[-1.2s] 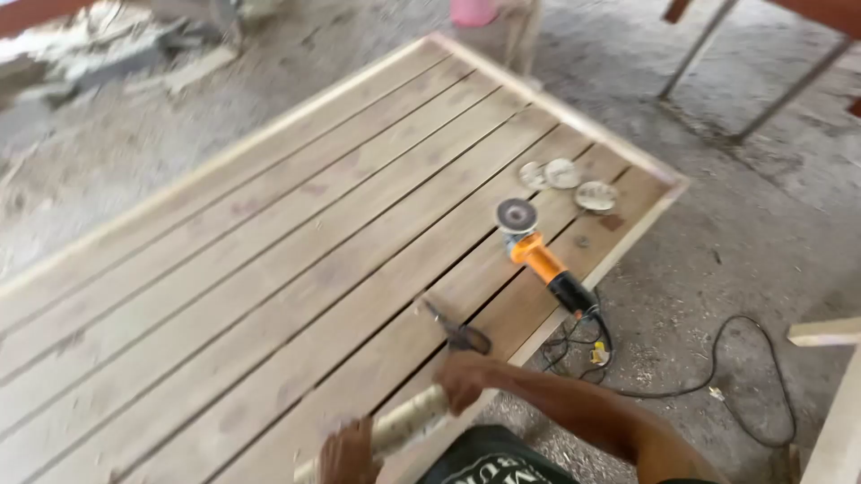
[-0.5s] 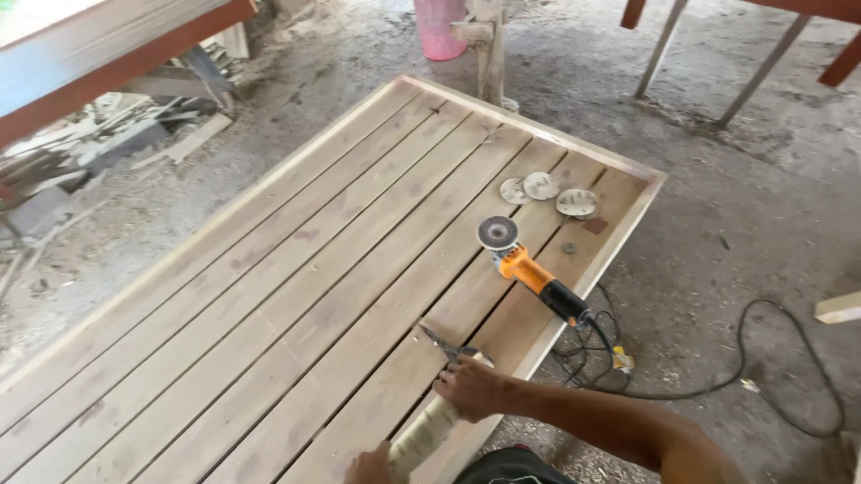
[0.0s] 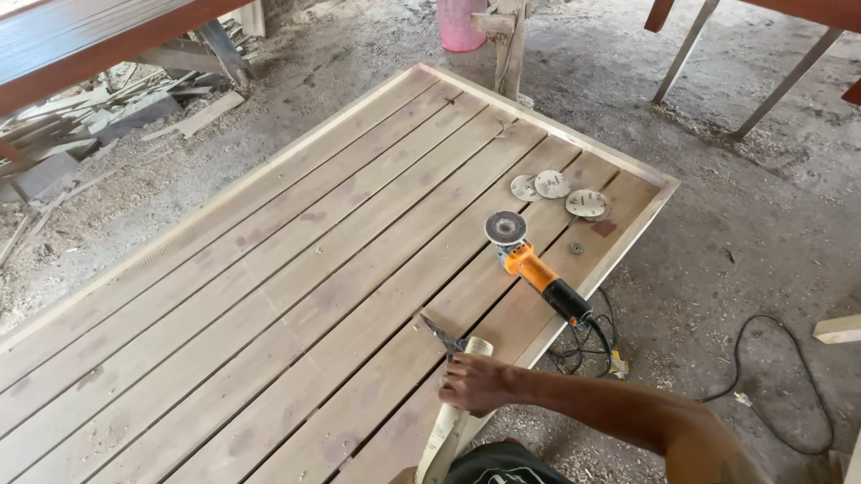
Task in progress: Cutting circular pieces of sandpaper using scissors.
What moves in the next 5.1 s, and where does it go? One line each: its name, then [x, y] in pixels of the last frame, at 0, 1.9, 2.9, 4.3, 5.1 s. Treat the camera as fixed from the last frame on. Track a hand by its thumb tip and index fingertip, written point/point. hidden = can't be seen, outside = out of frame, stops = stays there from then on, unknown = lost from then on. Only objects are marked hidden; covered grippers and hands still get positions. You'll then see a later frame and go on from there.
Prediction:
large sandpaper sheet with printed backing: [449, 423] [244, 151] [304, 284] [313, 327] [277, 387]
round sandpaper disc: [552, 184] [552, 184] [553, 142] [383, 336] outside
right hand: [454, 395]/[451, 387] [582, 233]/[585, 231] [571, 128]/[538, 138] [388, 322]/[388, 315] outside

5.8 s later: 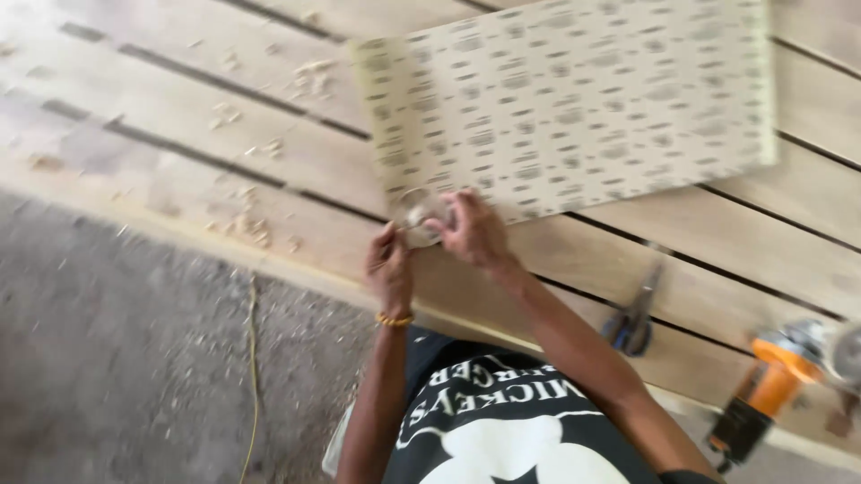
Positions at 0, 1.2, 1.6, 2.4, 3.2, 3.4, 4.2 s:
large sandpaper sheet with printed backing: [572, 108] [572, 110] [571, 114] [581, 111] [555, 163] [545, 157] [547, 176]
blue-handled scissors: [636, 312] [636, 312] [636, 312] [636, 312] [636, 312] [636, 312] [585, 339]
round sandpaper disc: [424, 218] [434, 213] [432, 212] [439, 213] [502, 276] [502, 275] [524, 282]
left hand: [400, 234]/[393, 226] [410, 227]/[399, 219] [409, 227]/[402, 220] [417, 228]/[396, 217] [495, 258]/[485, 252] [498, 275]/[503, 256] [494, 283]/[525, 258]
right hand: [427, 224]/[444, 198] [431, 215]/[449, 186] [438, 242]/[450, 185] [456, 255]/[466, 249] [522, 281]/[522, 281] [623, 305]/[644, 300] [575, 362]/[564, 330]

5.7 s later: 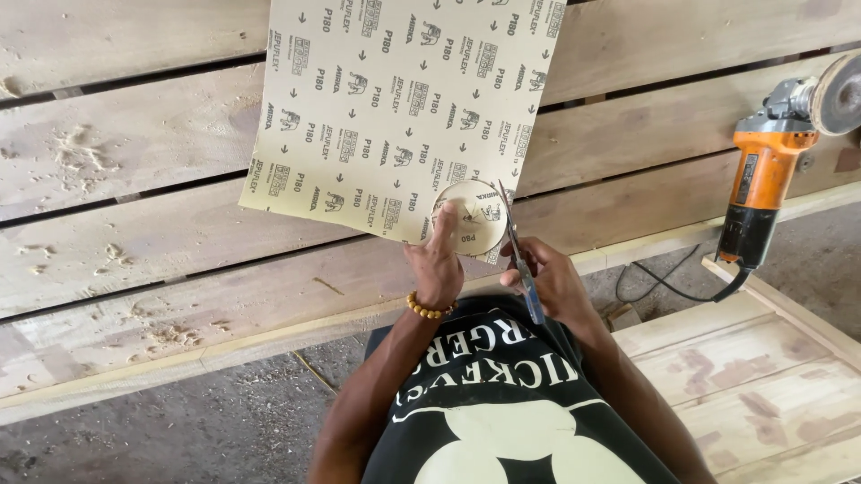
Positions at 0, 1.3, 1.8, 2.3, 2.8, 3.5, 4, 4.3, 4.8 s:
large sandpaper sheet with printed backing: [404, 110] [418, 119] [423, 122] [435, 113] [446, 104] [467, 98] [470, 96] [476, 95] [478, 91]
blue-handled scissors: [521, 262] [533, 251] [533, 251] [536, 248] [539, 242] [543, 237] [553, 227] [554, 227] [534, 238]
round sandpaper disc: [471, 218] [473, 230] [467, 241] [466, 247] [465, 249] [464, 256] [458, 260] [456, 261] [449, 255]
left hand: [436, 235]/[449, 201] [451, 227]/[456, 212] [453, 229]/[446, 217] [453, 231]/[445, 226] [451, 231]/[448, 235] [454, 239]/[452, 234] [453, 235]/[437, 222] [449, 238]/[436, 222] [449, 219]/[432, 231]
right hand: [498, 276]/[504, 252] [519, 283]/[519, 244] [524, 280]/[521, 244] [529, 278]/[523, 240] [536, 283]/[530, 247] [541, 269]/[549, 246] [564, 261]/[542, 217] [561, 265]/[543, 206] [531, 264]/[517, 238]

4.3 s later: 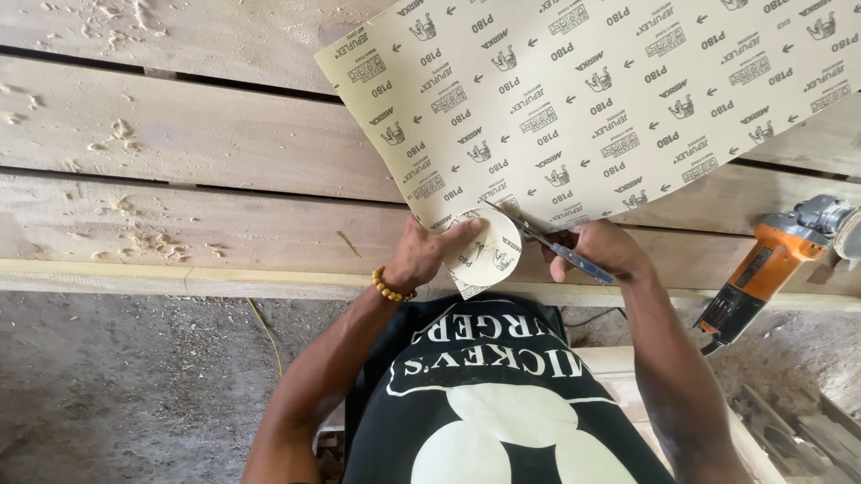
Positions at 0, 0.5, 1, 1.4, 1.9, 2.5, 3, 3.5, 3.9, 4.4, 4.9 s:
large sandpaper sheet with printed backing: [572, 94] [575, 91] [576, 88] [583, 88] [590, 90] [608, 80] [622, 56] [645, 56] [650, 56] [631, 41] [608, 48]
blue-handled scissors: [557, 247] [558, 250] [553, 242] [555, 242] [559, 240] [559, 233] [563, 226] [506, 174] [485, 153] [464, 107] [514, 155]
round sandpaper disc: [483, 247] [478, 239] [488, 249] [490, 254] [493, 258] [492, 258] [474, 238] [439, 209] [431, 188] [391, 118] [378, 93]
left hand: [493, 221]/[469, 203] [500, 203]/[462, 210] [484, 226]/[481, 221] [504, 224]/[489, 228] [501, 240]/[501, 230] [487, 236]/[492, 227] [470, 215]/[474, 201] [444, 188]/[443, 177] [351, 173]/[401, 119] [369, 103]/[365, 96] [353, 66]/[352, 70]
right hand: [554, 284]/[547, 226] [553, 272]/[530, 246] [544, 279]/[530, 233] [552, 279]/[537, 236] [559, 281]/[543, 237] [562, 275]/[543, 232] [577, 274]/[535, 228] [469, 196]/[484, 171] [450, 181]/[464, 156] [422, 126]/[442, 101] [501, 184]/[490, 163]

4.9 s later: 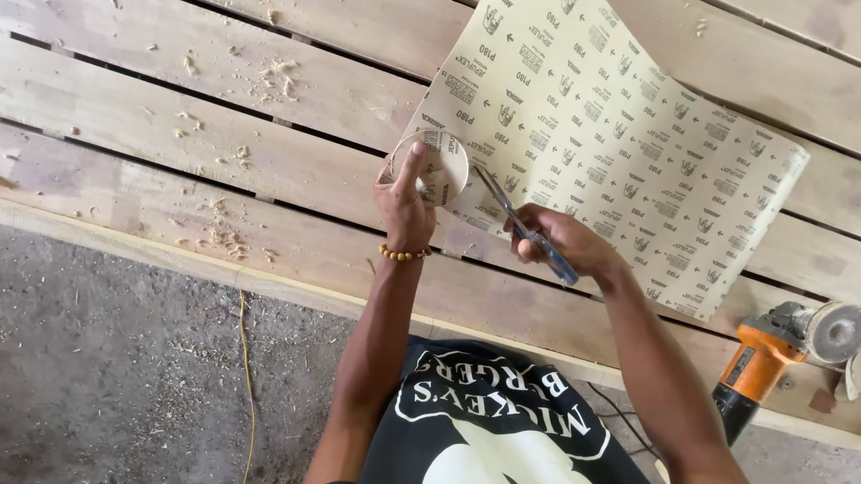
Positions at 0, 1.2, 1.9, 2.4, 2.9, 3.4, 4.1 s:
large sandpaper sheet with printed backing: [603, 161] [624, 127] [627, 132] [626, 146] [634, 140] [642, 139] [631, 133]
blue-handled scissors: [527, 229] [507, 176] [518, 175] [529, 175] [529, 170] [532, 169] [532, 177]
round sandpaper disc: [430, 168] [437, 170] [447, 178] [446, 181] [455, 176] [466, 181] [457, 192]
left hand: [418, 147]/[414, 150] [427, 143]/[422, 154] [440, 148]/[436, 155] [449, 152]/[440, 158] [463, 151]/[455, 149] [472, 157]/[467, 152] [471, 168]/[470, 158]
right hand: [515, 248]/[507, 234] [490, 205]/[490, 170] [503, 207]/[501, 169] [513, 211]/[509, 174] [518, 214]/[518, 181] [522, 213]/[517, 177] [531, 223]/[525, 186]

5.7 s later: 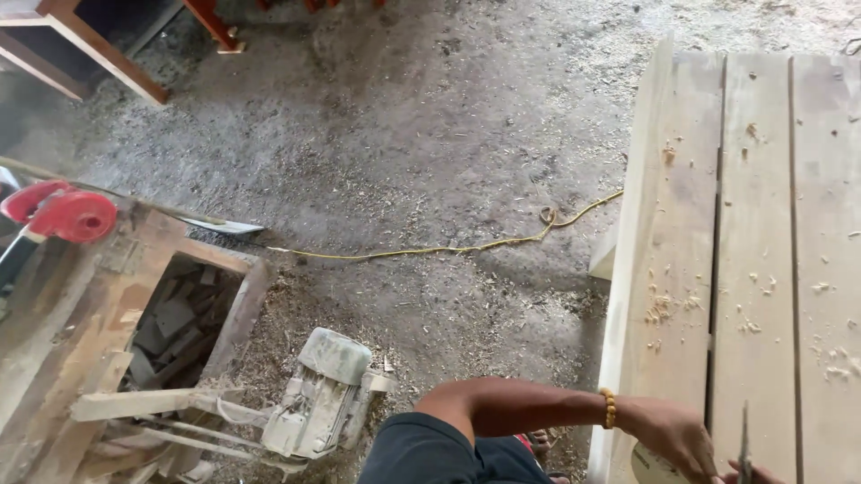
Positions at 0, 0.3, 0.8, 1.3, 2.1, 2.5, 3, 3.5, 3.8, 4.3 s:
blue-handled scissors: [744, 450] outside outside outside outside outside outside outside outside outside
round sandpaper disc: [659, 467] [755, 444] outside outside outside outside outside outside outside outside
left hand: [701, 481]/[703, 479] [748, 443]/[750, 416] outside outside outside outside outside outside outside outside
right hand: [717, 464]/[734, 446] outside/[826, 483] outside outside outside outside outside outside outside outside

